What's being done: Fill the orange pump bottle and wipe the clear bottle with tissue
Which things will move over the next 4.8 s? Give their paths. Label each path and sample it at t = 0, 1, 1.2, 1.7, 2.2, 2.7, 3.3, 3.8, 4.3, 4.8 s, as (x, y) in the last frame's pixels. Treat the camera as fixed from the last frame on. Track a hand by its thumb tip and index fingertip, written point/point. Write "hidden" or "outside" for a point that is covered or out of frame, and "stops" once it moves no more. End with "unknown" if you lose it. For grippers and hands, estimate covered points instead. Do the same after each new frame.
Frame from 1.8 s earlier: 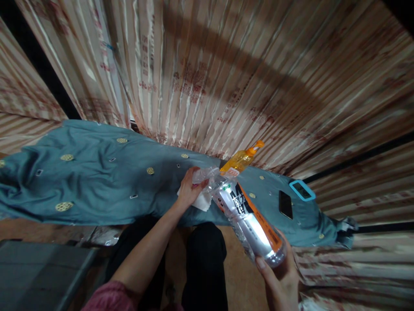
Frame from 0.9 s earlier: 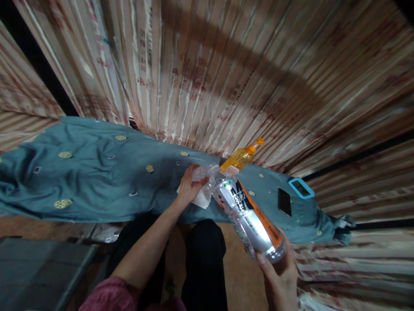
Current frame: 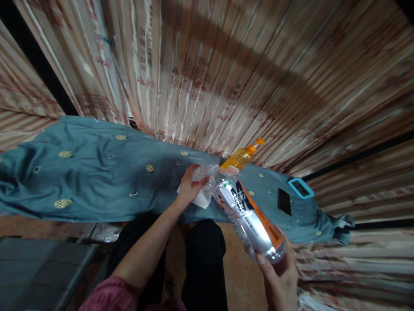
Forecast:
right hand: (256, 245)/(272, 228) (254, 250)/(273, 227) (253, 250)/(273, 227) (256, 248)/(271, 227) (256, 255)/(275, 226) (256, 250)/(271, 227) stops

